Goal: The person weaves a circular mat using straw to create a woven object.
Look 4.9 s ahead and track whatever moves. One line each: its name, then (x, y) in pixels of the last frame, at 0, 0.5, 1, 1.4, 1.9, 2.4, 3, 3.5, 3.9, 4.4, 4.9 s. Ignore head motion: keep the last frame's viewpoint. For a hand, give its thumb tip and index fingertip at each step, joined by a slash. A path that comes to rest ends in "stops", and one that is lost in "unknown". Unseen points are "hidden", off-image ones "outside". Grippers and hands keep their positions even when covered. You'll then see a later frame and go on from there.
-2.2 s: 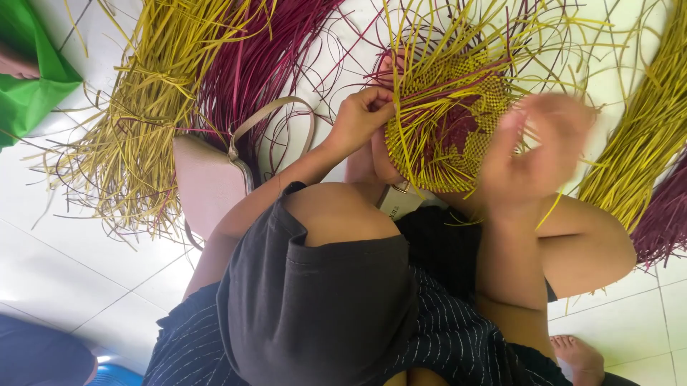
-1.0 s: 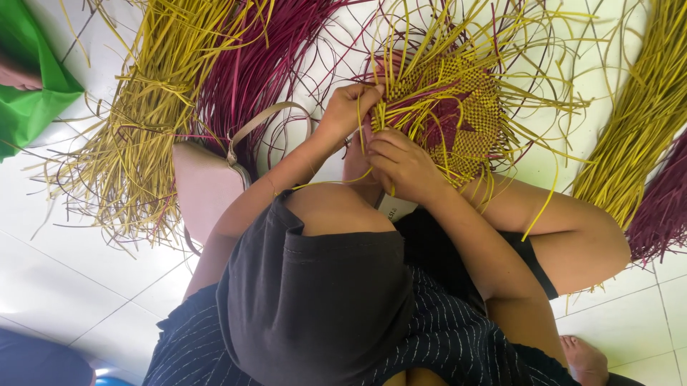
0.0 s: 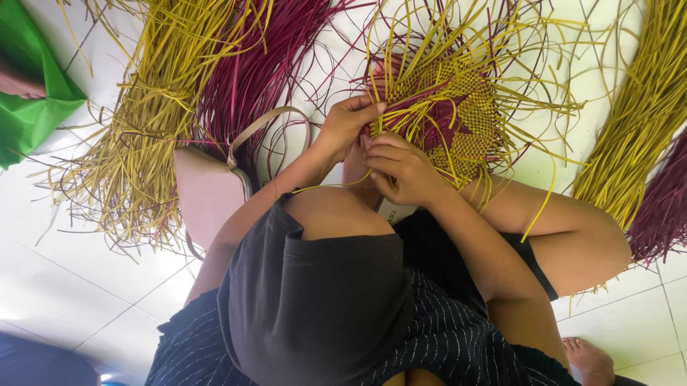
left hand: (387, 106)/(383, 105) (390, 109)/(380, 104) (389, 105)/(383, 100) (377, 79)/(373, 100) (382, 105)/(377, 103) (366, 106)/(365, 111) (375, 109)/(375, 106) (374, 113)/(375, 110) (373, 108)/(371, 112) (372, 105)/(374, 109) (377, 112)/(377, 107)
right hand: (367, 173)/(363, 165) (386, 111)/(383, 103) (381, 118)/(382, 117) (363, 160)/(368, 156) (363, 157)/(368, 154) (363, 155)/(368, 156) (395, 129)/(378, 108) (378, 109)/(375, 109) (379, 128)/(366, 124) (395, 105)/(392, 104) (407, 99)/(400, 106)

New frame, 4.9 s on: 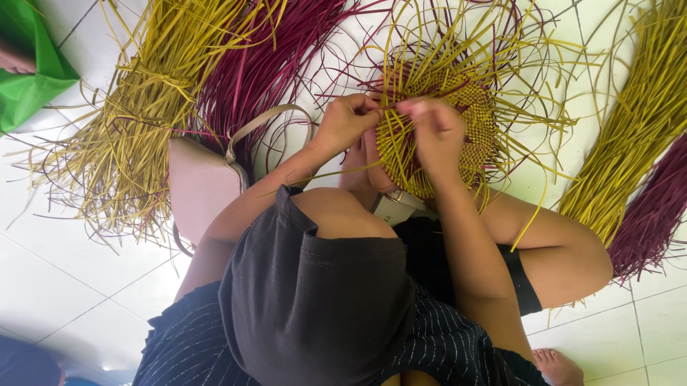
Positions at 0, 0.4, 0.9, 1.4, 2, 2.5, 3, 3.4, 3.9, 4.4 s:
left hand: (379, 115)/(380, 110) (380, 119)/(378, 117) (391, 108)/(390, 107) (388, 108)/(388, 107) (389, 111)/(390, 103) (389, 106)/(389, 103) (393, 109)/(393, 102) (389, 111)/(392, 109) (394, 116)/(396, 109) (396, 107)/(393, 108)
right hand: (414, 104)/(406, 110) (386, 105)/(389, 110) (398, 111)/(395, 108) (411, 131)/(404, 120) (391, 104)/(395, 99) (395, 113)/(386, 111) (398, 98)/(400, 94) (400, 123)/(395, 121) (420, 106)/(415, 91) (398, 131)/(397, 129)

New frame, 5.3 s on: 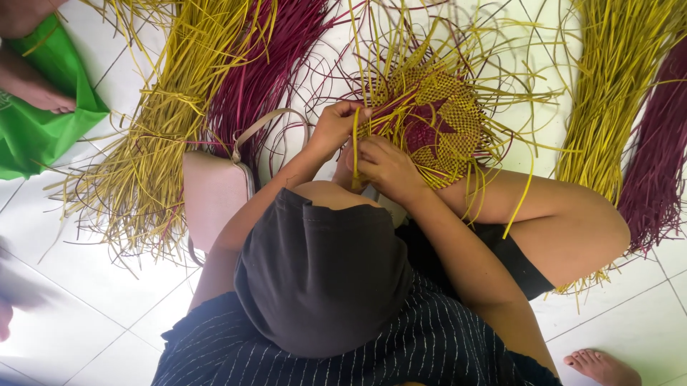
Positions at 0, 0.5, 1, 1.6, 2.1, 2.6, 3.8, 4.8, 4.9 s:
left hand: (371, 113)/(365, 111) (376, 117)/(370, 107) (381, 118)/(380, 106) (385, 117)/(377, 118) (351, 79)/(353, 90) (362, 116)/(357, 115) (368, 131)/(366, 126) (373, 127)/(372, 126) (373, 127)/(372, 125)
right hand: (358, 159)/(356, 165) (373, 116)/(373, 102) (395, 112)/(403, 100) (400, 119)/(389, 118) (354, 162)/(351, 166) (350, 163)/(348, 161) (365, 107)/(370, 112) (381, 111)/(380, 112) (380, 112)/(381, 112)

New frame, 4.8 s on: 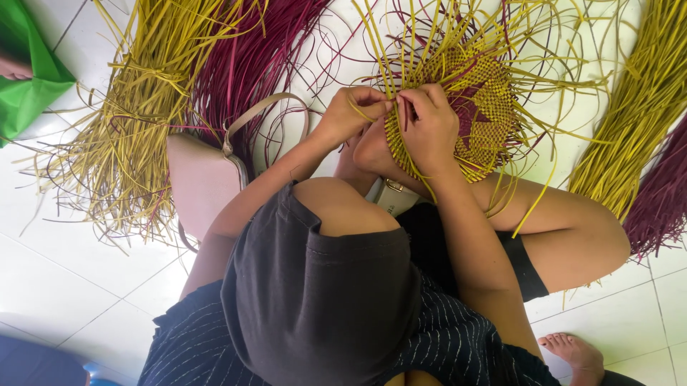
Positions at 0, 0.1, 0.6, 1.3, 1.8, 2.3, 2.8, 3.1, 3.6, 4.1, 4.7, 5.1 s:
left hand: (391, 109)/(390, 105) (391, 107)/(390, 104) (387, 108)/(383, 108) (393, 104)/(393, 99) (394, 98)/(394, 98) (395, 101)/(397, 97) (394, 99)/(395, 96) (394, 100)/(396, 95) (396, 102)/(398, 98) (396, 97)/(403, 93) (401, 100)/(402, 95) (405, 105)/(402, 97)
right hand: (405, 93)/(403, 94) (402, 93)/(404, 94) (388, 95)/(397, 98) (402, 97)/(401, 96) (491, 86)/(484, 90) (405, 100)/(402, 90) (405, 123)/(403, 123) (409, 118)/(399, 102) (405, 101)/(402, 100) (412, 110)/(408, 110) (415, 109)/(408, 107) (412, 83)/(411, 82)

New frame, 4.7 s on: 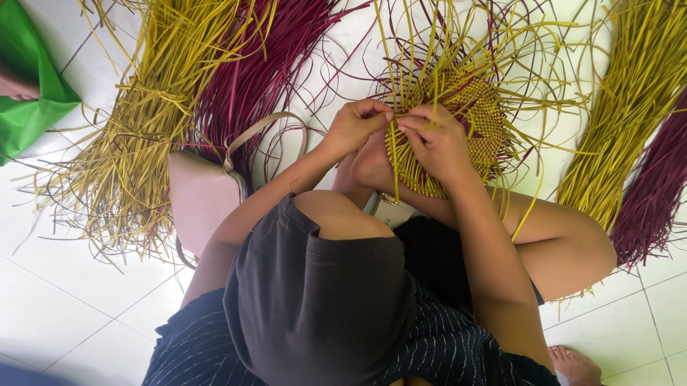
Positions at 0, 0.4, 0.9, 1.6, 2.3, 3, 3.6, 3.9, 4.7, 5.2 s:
left hand: (392, 116)/(393, 112) (396, 121)/(392, 113) (393, 112)/(392, 112) (400, 121)/(399, 117) (397, 115)/(392, 117) (404, 120)/(402, 118) (396, 123)/(389, 127) (396, 114)/(396, 120) (352, 77)/(345, 66) (385, 115)/(386, 113)
right hand: (405, 124)/(398, 122) (401, 100)/(401, 99) (401, 124)/(406, 132) (411, 108)/(409, 104) (384, 155)/(390, 149) (406, 118)/(405, 107) (381, 143)/(386, 147) (385, 160)/(380, 154) (387, 150)/(389, 160) (387, 151)/(385, 156)

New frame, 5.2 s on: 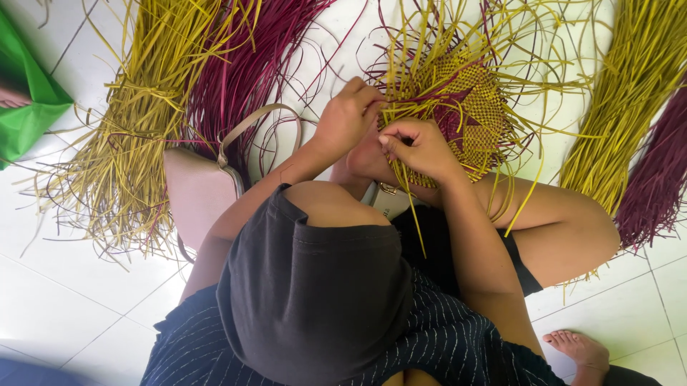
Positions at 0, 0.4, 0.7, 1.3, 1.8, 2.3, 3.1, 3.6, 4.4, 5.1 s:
right hand: (380, 140)/(379, 145) (400, 127)/(391, 114) (385, 111)/(383, 105) (386, 127)/(377, 119) (401, 98)/(399, 99) (387, 101)/(390, 97) (407, 97)/(404, 96) (404, 115)/(406, 107) (402, 112)/(393, 112) (399, 95)/(398, 95)

